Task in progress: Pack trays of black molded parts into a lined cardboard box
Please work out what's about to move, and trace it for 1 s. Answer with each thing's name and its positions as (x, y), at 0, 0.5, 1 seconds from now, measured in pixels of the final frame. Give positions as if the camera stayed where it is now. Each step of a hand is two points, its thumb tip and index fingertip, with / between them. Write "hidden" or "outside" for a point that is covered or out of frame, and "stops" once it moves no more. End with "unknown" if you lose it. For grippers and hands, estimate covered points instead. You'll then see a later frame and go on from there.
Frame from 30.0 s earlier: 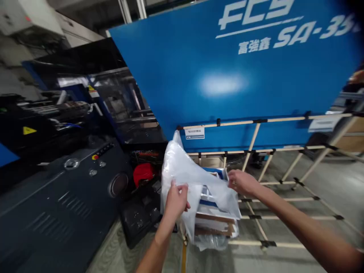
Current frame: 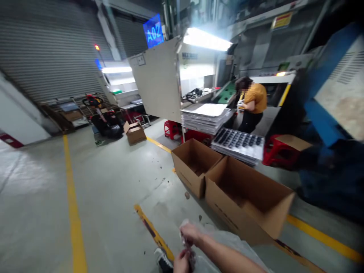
large translucent plastic bag: (225, 246) (143, 173) (124, 145)
left hand: (188, 240)/(184, 247) (131, 161)/(134, 167) (116, 138)/(119, 143)

